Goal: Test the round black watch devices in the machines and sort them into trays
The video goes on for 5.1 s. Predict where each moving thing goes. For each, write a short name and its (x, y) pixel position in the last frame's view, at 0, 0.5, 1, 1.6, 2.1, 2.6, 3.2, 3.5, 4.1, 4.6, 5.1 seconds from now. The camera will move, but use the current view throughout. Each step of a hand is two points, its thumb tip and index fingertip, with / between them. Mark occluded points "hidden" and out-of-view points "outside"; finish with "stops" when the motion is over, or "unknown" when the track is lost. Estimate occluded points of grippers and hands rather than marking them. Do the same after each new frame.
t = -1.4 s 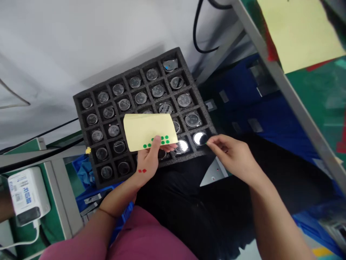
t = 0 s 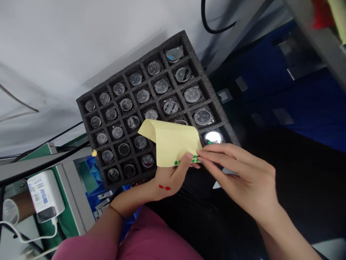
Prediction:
yellow sticker backing sheet: (173, 142) (167, 135) (156, 104) (149, 83) (143, 71) (134, 62) (139, 72) (140, 75) (142, 77) (137, 79) (135, 77)
green dot sticker: hidden hidden hidden hidden hidden hidden hidden hidden hidden (183, 78) (187, 101)
left hand: (194, 152)/(202, 164) (205, 143)/(208, 163) (187, 108)/(194, 131) (149, 76)/(167, 86) (154, 77)/(166, 90) unknown
right hand: (203, 157)/(197, 158) (208, 152)/(200, 153) (199, 120)/(192, 124) (198, 122)/(199, 126) (165, 67)/(173, 56) (158, 79)/(148, 83) (159, 88)/(156, 88) (159, 87)/(157, 91) (161, 89)/(156, 94) (180, 77)/(185, 84) (186, 100)/(188, 103)

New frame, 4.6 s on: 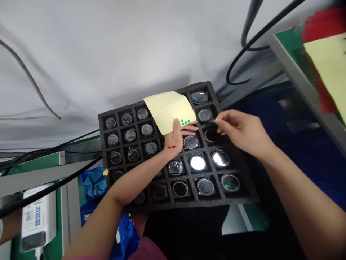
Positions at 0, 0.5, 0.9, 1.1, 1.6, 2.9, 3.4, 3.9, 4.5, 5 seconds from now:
yellow sticker backing sheet: (170, 111) (170, 111) (175, 111) (171, 111) (174, 111) (179, 109) (184, 108) (180, 107) (182, 108) (172, 108)
green dot sticker: (214, 120) (209, 138) hidden hidden hidden (208, 138) stops
left hand: (176, 113)/(192, 121) (178, 111)/(192, 127) (189, 117)/(194, 127) (186, 121)/(194, 127) (186, 121)/(192, 128) (189, 118)/(193, 123) (198, 120)/(197, 128) (195, 122)/(197, 130) (190, 118)/(195, 124) (181, 112)/(187, 120)
right hand: (214, 121)/(215, 126) (211, 138)/(212, 141) (201, 123)/(197, 121) (192, 124)/(190, 126) (193, 127)/(191, 130) (256, 119)/(263, 134) (208, 129)/(203, 128) (198, 127)/(197, 130) (208, 121)/(207, 123) (207, 118)/(206, 121)

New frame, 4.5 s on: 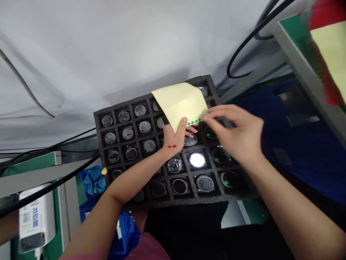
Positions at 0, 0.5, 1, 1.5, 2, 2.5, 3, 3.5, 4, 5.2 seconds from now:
yellow sticker backing sheet: (181, 104) (170, 104) (176, 104) (170, 106) (167, 109) (170, 109) (167, 110) stops
green dot sticker: (204, 119) (204, 112) hidden hidden hidden hidden (201, 115) (201, 115) (201, 115) hidden
green dot sticker: hidden hidden hidden (197, 122) (194, 122) (197, 123) (206, 102) (199, 91) (202, 94) (201, 94)
left hand: (188, 114)/(194, 120) (180, 108)/(186, 116) (184, 111)/(191, 119) (182, 118)/(193, 127) (195, 119)/(194, 127) (199, 120)/(195, 134) (191, 113)/(194, 121) (191, 113)/(193, 120) (192, 114)/(194, 122) (183, 112)/(190, 122)
right hand: (207, 116)/(206, 119) (206, 114)/(205, 117) (211, 106)/(214, 106) (201, 123)/(194, 121) (198, 122)/(195, 122) (199, 122)/(199, 127) (205, 101)/(205, 104) (203, 93)/(201, 93) (203, 95)/(204, 95) (193, 119)/(191, 124)

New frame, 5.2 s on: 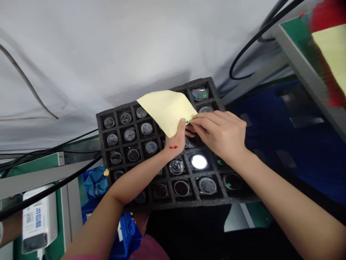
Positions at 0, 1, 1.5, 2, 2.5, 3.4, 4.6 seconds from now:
yellow sticker backing sheet: (167, 110) (147, 111) (165, 107) (167, 107) (169, 106) (153, 104) (169, 104)
green dot sticker: (190, 121) (177, 105) hidden hidden hidden (175, 106) hidden
green dot sticker: hidden hidden hidden (179, 120) (179, 119) (186, 116) hidden
green dot sticker: hidden hidden hidden hidden hidden (159, 117) (178, 119)
left hand: (185, 114)/(192, 124) (156, 115)/(164, 114) (176, 110)/(179, 118) (175, 112)/(181, 120) (173, 112)/(180, 118) (152, 113)/(168, 116) (177, 114)/(183, 133)
right hand: (195, 121)/(193, 125) (174, 103)/(178, 106) (181, 118)/(179, 120) (184, 118)/(181, 123) (184, 118)/(180, 120) (189, 113)/(190, 117) (181, 117)/(179, 119)

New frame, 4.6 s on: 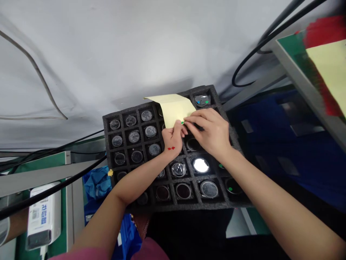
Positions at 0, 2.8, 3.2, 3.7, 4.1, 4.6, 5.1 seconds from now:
yellow sticker backing sheet: (174, 108) (183, 107) (188, 109) (188, 109) (193, 109) stops
green dot sticker: (183, 123) (190, 149) stops
green dot sticker: hidden (189, 123) (204, 169) (199, 167) (201, 170) stops
left hand: (182, 117)/(186, 136) (191, 119)/(187, 135) (193, 122)/(190, 136) (196, 122)/(196, 131) (198, 125)/(194, 137) (193, 124)/(193, 139) (194, 122)/(193, 139)
right hand: (185, 121)/(184, 122) (193, 124)/(191, 127) (205, 167)/(206, 174) (202, 165)/(209, 162) (200, 130)/(195, 128) (201, 128)/(196, 132) (203, 131)/(199, 135)

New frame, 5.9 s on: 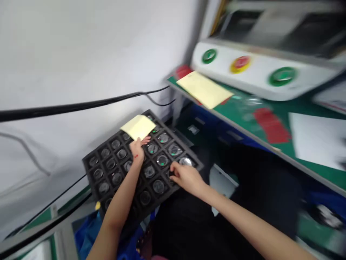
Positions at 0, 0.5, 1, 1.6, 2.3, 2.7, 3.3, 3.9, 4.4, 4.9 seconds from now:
yellow sticker backing sheet: (138, 128) (200, 181) outside outside outside outside outside outside outside outside
right hand: (175, 175)/(172, 175) (268, 233)/(257, 221) unknown

